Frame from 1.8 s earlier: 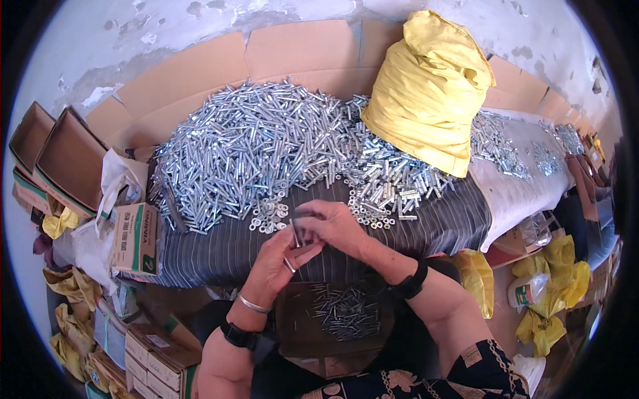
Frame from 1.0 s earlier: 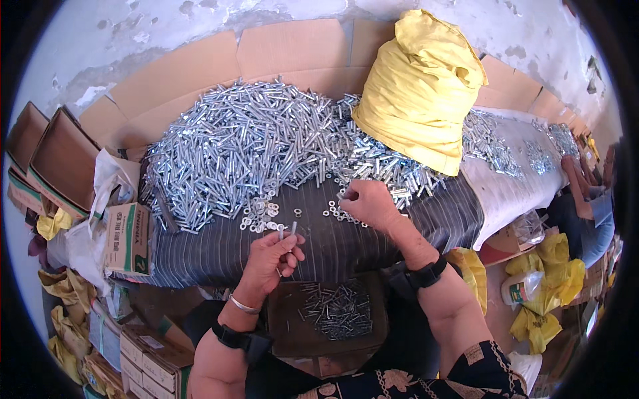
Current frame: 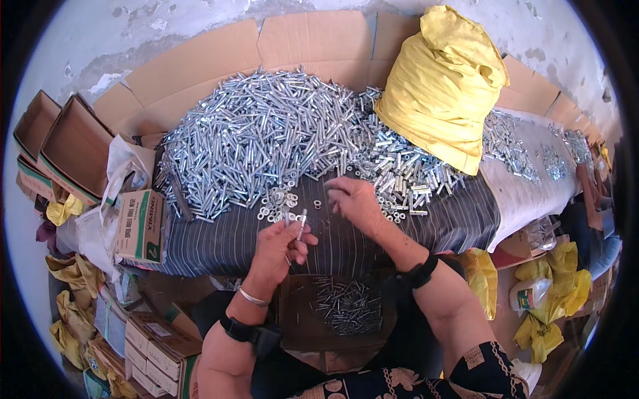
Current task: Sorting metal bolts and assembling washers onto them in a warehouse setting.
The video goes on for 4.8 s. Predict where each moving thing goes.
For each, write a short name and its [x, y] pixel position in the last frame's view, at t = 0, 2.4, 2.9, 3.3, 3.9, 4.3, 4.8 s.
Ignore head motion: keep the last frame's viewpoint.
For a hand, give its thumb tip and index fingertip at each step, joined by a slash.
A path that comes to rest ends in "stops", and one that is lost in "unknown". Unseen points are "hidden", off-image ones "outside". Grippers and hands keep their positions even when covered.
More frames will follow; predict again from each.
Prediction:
small steel washer: [318, 203] [347, 204] [321, 210] [314, 213] hidden hidden hidden
left hand: [299, 224]/[306, 229] [299, 221]/[305, 226] [309, 224]/[314, 229] [306, 228]/[311, 231] [289, 218]/[289, 225] [297, 221]/[304, 224] [298, 217]/[301, 227]
right hand: [328, 191]/[327, 192] [351, 203]/[354, 200] [324, 210]/[328, 209] [318, 212]/[317, 211] [305, 199]/[308, 197] [304, 209]/[304, 202] [304, 206]/[309, 204]

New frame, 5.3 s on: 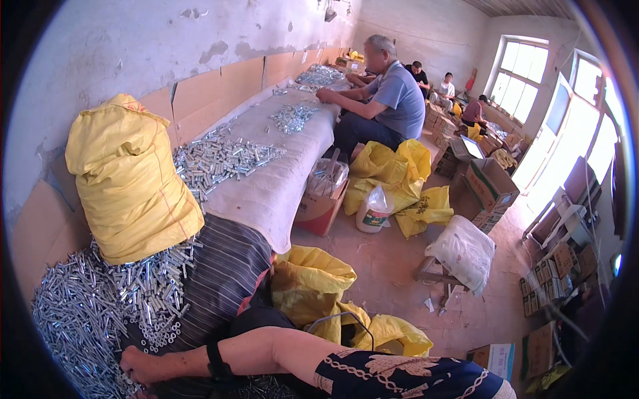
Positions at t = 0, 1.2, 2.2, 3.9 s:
left hand: [140, 394]/[147, 393] outside [124, 398]/[136, 395] [127, 397]/[140, 395]
right hand: [138, 382]/[135, 378] [190, 287]/[187, 281] [295, 305]/[290, 303] [293, 294]/[282, 287]

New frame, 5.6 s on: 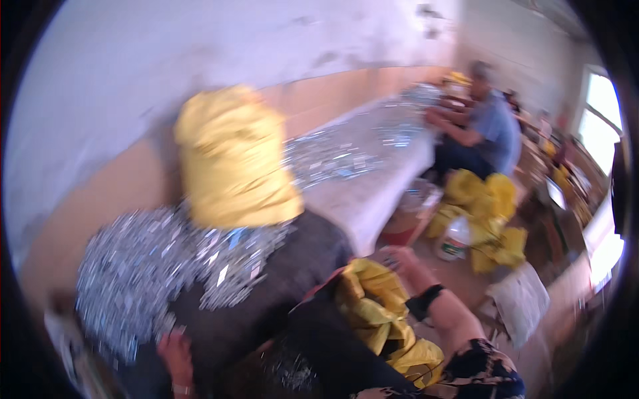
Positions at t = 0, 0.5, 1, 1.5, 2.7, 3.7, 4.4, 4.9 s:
bunch of steel bolts: [170, 330] [165, 343] [166, 354] [166, 353] [189, 344] [180, 340] stops
handful of small washers: hidden [210, 309] [170, 317] [161, 311] stops
left hand: [175, 332]/[176, 338] [163, 339]/[174, 342] [157, 344]/[169, 345] [153, 339]/[162, 333] [191, 340]/[200, 340] [177, 334]/[186, 338] [184, 333]/[195, 333] [168, 328]/[191, 329]
right hand: [385, 252]/[384, 254] [203, 291]/[208, 293] [169, 303]/[176, 293] [197, 303]/[197, 301] [189, 322]/[191, 325] [196, 273]/[201, 277] [191, 287]/[201, 289] [195, 328]/[176, 321]

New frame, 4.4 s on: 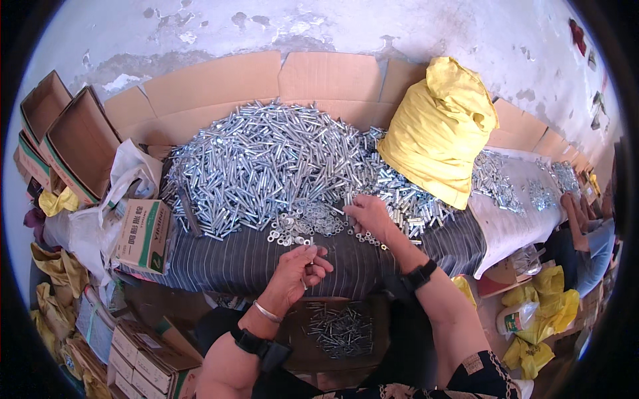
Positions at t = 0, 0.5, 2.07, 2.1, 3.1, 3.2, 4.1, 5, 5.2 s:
bunch of steel bolts: [309, 251] [309, 250] [305, 229] [312, 229] [299, 245] [301, 247] [303, 250] [270, 241] [269, 243]
steel bolt sleeve: hidden hidden hidden hidden hidden hidden [324, 238] [285, 232] [285, 234]
left hand: [312, 247]/[322, 253] [297, 233]/[322, 247] [315, 227]/[320, 224] [319, 229]/[323, 225] [310, 245]/[318, 247] [312, 249]/[319, 251] [316, 251]/[321, 254] [280, 238]/[288, 240] [281, 238]/[287, 241]
right hand: [346, 209]/[354, 217] [328, 248]/[319, 231] [336, 218]/[311, 223] [335, 218]/[312, 223] [380, 217]/[377, 214] [375, 209]/[372, 206] [332, 229]/[327, 226] [327, 216]/[321, 211] [311, 233]/[308, 227]

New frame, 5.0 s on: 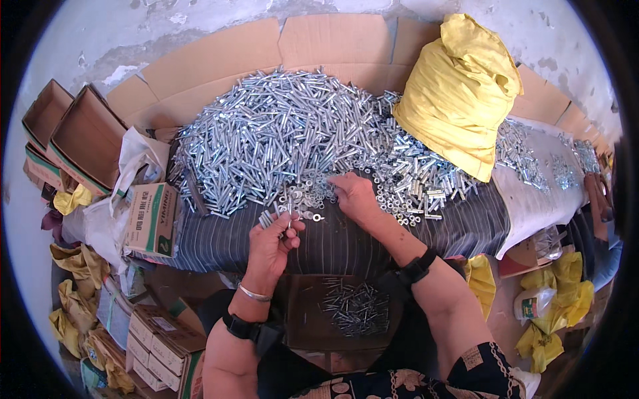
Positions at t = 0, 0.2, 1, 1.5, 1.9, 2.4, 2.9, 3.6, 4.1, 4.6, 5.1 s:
bunch of steel bolts: [275, 218] [274, 220] [282, 220] [302, 220] [289, 221] [310, 217] [295, 214] [307, 218] [316, 220] [310, 224] [318, 223]
steel bolt sleeve: [291, 207] [291, 210] [298, 210] [318, 215] hidden hidden hidden hidden hidden hidden [335, 221]
left hand: [285, 214]/[294, 216] [286, 215]/[294, 217] [293, 216]/[301, 220] [313, 223]/[318, 227] [292, 220]/[295, 220] [305, 219]/[312, 222] [292, 221]/[296, 225] [301, 216]/[305, 221] [312, 220]/[316, 222] [304, 224]/[312, 227] [328, 224]/[333, 227]
right hand: [337, 189]/[331, 183] [320, 208]/[317, 201] [319, 219]/[321, 216] [338, 206]/[337, 202] [315, 211]/[315, 207] [315, 201]/[320, 198] [343, 193]/[345, 186] [337, 203]/[339, 197] [318, 204]/[326, 204] [310, 212]/[315, 207] [342, 211]/[340, 210]

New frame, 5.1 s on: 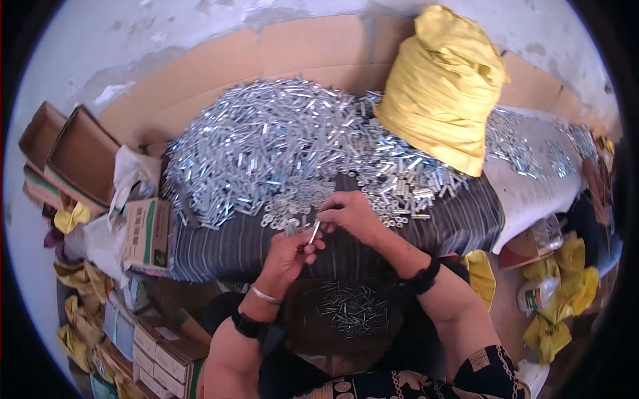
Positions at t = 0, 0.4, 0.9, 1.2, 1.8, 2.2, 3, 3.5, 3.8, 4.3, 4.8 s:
bunch of steel bolts: [300, 230] [291, 229] [300, 227] [271, 228] [294, 234] [295, 230] [279, 231] [259, 230] [257, 230] [262, 229] [272, 227]
steel bolt sleeve: hidden hidden hidden hidden [354, 181] [318, 199] [297, 223] [273, 219] [272, 218] [277, 218] [283, 224]
left hand: [309, 231]/[315, 233] [303, 229]/[308, 234] [308, 231]/[313, 232] [278, 223]/[285, 227] [309, 238]/[312, 245] [306, 229]/[316, 236] [291, 232]/[299, 237] [269, 224]/[278, 229] [267, 224]/[277, 229] [272, 224]/[281, 229] [280, 230]/[284, 229]
right hand: [322, 216]/[321, 215] [315, 217]/[312, 213] [328, 187]/[315, 196] [300, 239]/[296, 224] [360, 187]/[360, 180] [331, 205]/[323, 196] [310, 210]/[305, 208] [321, 229]/[311, 224] [306, 218]/[304, 212] [300, 224]/[302, 220] [306, 229]/[301, 224]

